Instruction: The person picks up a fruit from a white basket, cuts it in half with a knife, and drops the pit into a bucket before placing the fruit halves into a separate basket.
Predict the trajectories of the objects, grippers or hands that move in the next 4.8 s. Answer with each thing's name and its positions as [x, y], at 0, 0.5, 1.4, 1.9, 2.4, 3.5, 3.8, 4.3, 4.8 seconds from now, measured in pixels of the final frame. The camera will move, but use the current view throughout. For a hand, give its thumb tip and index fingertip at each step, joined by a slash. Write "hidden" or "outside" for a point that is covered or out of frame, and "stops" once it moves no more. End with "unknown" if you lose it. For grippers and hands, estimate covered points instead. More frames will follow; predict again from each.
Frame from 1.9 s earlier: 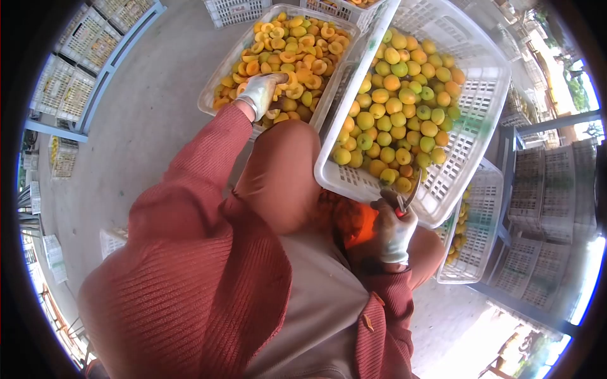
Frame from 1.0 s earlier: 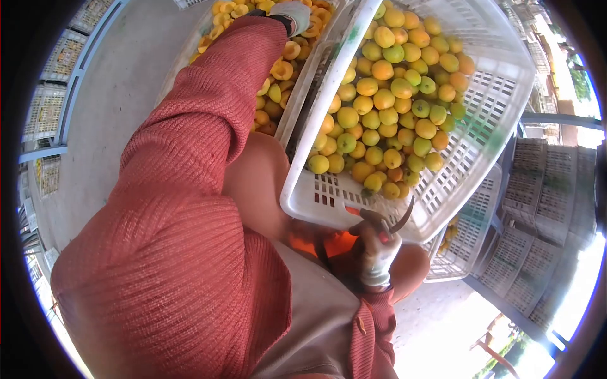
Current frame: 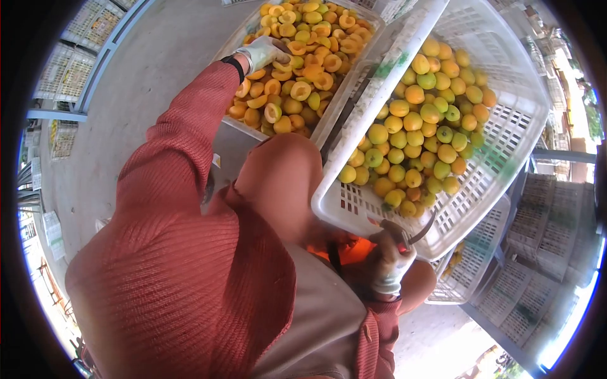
curved knife with red handle: [408, 244] [406, 244] [403, 253] [404, 253] [420, 262] [402, 247] [399, 249] [405, 246] [397, 243]
yellow-orange apricot: hidden hidden hidden hidden [459, 212] [418, 243] [415, 243] [417, 248] [407, 232]
left hand: [287, 60]/[287, 55] [281, 67]/[287, 59] [425, 101]/[409, 89] [429, 108]/[414, 87] [467, 211]/[473, 198] [422, 236]/[428, 227] [423, 246]/[422, 234] [423, 256]/[425, 233] [413, 256]/[400, 226]
right hand: [381, 241]/[381, 233] [386, 235]/[386, 225] [384, 254]/[387, 241] [385, 252]/[386, 241] [403, 255]/[402, 244] [388, 238]/[384, 237] [387, 244]/[385, 242] [388, 241]/[389, 235] [380, 240]/[378, 237]

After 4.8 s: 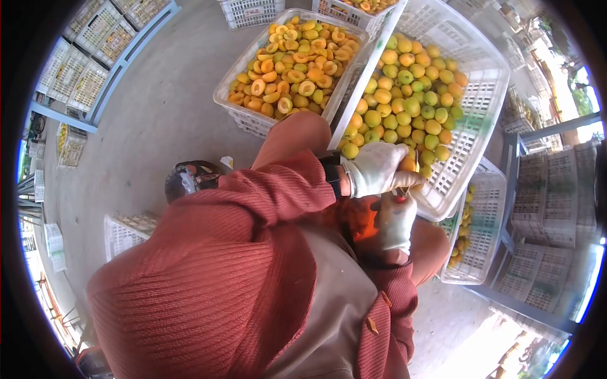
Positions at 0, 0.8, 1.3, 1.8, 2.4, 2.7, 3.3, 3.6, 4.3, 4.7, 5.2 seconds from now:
curved knife with red handle: [403, 192] [445, 207] [432, 200] [455, 216] [472, 228] [466, 231] [457, 222] [457, 213] [443, 227] [417, 203] [420, 201]
yellow-orange apricot: [408, 164] [422, 190] [415, 191] [409, 193] [394, 210] [390, 217] [390, 220] [386, 220] [381, 206] [395, 193] [388, 202]
left hand: [417, 183]/[401, 164] [418, 196]/[412, 191] [413, 193]/[418, 191] [405, 156]/[409, 185] [413, 188]/[411, 211] [409, 205]/[407, 213] [409, 197]/[403, 216] [401, 216]/[405, 216] [396, 205]/[397, 205] [405, 207]/[399, 188] [389, 231]/[400, 191]
right hand: [387, 191]/[385, 191] [435, 182]/[433, 170] [424, 182]/[433, 172] [438, 193]/[437, 182] [465, 202]/[461, 188] [459, 204]/[455, 189] [455, 201]/[452, 189] [452, 200]/[447, 186] [424, 213]/[410, 201] [402, 198]/[392, 200] [409, 198]/[397, 197]

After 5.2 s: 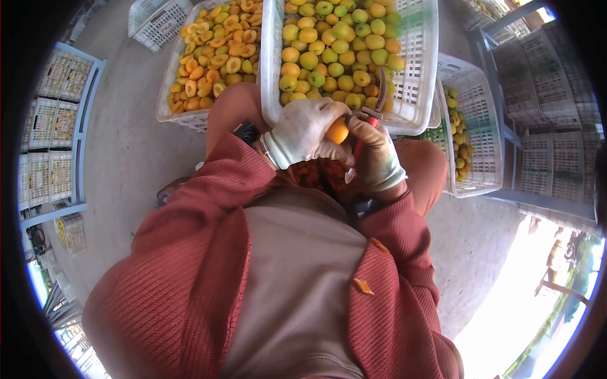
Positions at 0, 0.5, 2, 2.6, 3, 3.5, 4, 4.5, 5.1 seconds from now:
curved knife with red handle: [375, 115] [370, 119] [361, 111] [358, 107] [359, 107] [349, 119] [357, 119] [381, 103] [404, 100]
yellow-orange apricot: [337, 130] [333, 115] hidden hidden hidden hidden hidden hidden hidden
yellow-green apricot: hidden hidden hidden hidden hidden hidden hidden outside [366, 88]
left hand: [352, 162]/[346, 113] [347, 134]/[343, 115] [198, 35]/[200, 37] [202, 17]/[194, 13] [193, 10]/[194, 15] outside outside outside [367, 106]/[378, 72]
right hand: [359, 115]/[346, 121] [344, 136]/[340, 137] [337, 118]/[338, 104] [335, 112]/[337, 99] [337, 112]/[338, 99] [330, 125]/[325, 125] [336, 123]/[332, 122] [358, 100]/[354, 99] [378, 98]/[370, 97]

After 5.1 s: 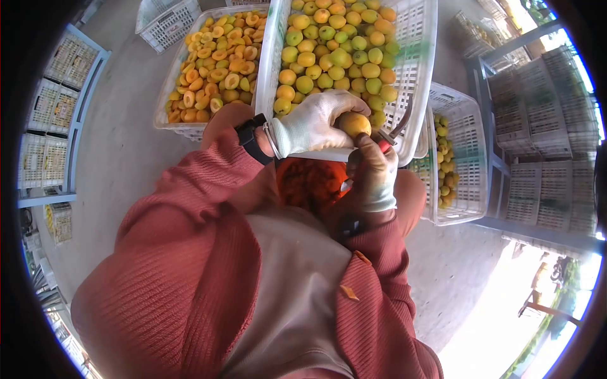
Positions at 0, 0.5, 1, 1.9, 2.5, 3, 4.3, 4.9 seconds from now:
curved knife with red handle: [389, 139] [348, 155] [344, 159] [346, 147] [338, 150] [387, 147] [351, 147] [348, 164]
yellow-green apricot: [354, 125] [319, 117] [320, 125] [339, 126] [335, 118] [349, 155] [331, 135] [331, 133]
left hand: [353, 143]/[367, 110] [312, 132]/[331, 105] [321, 139]/[334, 116] [341, 116]/[349, 122] [333, 111]/[339, 115] [349, 165]/[341, 153] [351, 156]/[353, 145] [327, 126]/[339, 136]
right hand: [364, 136]/[358, 134] [329, 160]/[339, 154] [328, 162]/[333, 164] [333, 151]/[342, 142] [327, 153]/[335, 141] [366, 129]/[361, 124] [340, 134]/[343, 120] [339, 145]/[340, 133]

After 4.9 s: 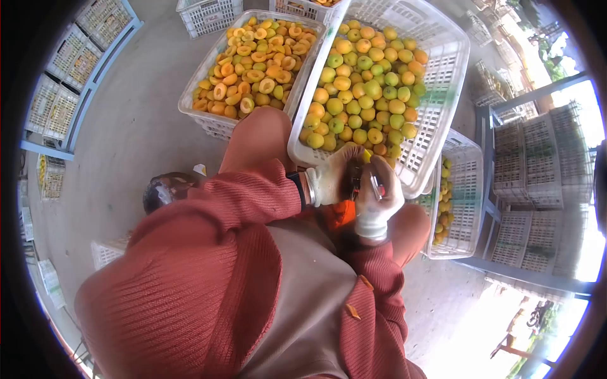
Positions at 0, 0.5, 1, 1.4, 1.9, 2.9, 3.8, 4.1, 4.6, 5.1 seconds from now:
curved knife with red handle: [377, 187] [437, 184] [437, 190] [428, 175] [426, 172] [365, 227] [342, 198] [331, 191] [321, 209] hidden
yellow-green apricot: [366, 157] [353, 190] [354, 189] [353, 193] [350, 194] hidden [291, 105] [216, 93] [212, 103] [238, 87]
left hand: [362, 150]/[370, 161] [364, 179]/[375, 179] [367, 157]/[375, 183] [370, 182]/[371, 188] [368, 204]/[371, 189] [364, 190]/[368, 189] [282, 71]/[304, 93] [203, 69]/[225, 75] [199, 83]/[217, 88] [240, 78]/[248, 75]
right hand: [373, 169]/[376, 159] [430, 159]/[423, 154] [433, 165]/[424, 151] [423, 155]/[412, 147] [413, 152]/[400, 145] [334, 204]/[340, 185] [337, 210]/[335, 204] [324, 201]/[327, 196] [332, 215]/[335, 205] [347, 165]/[345, 159]

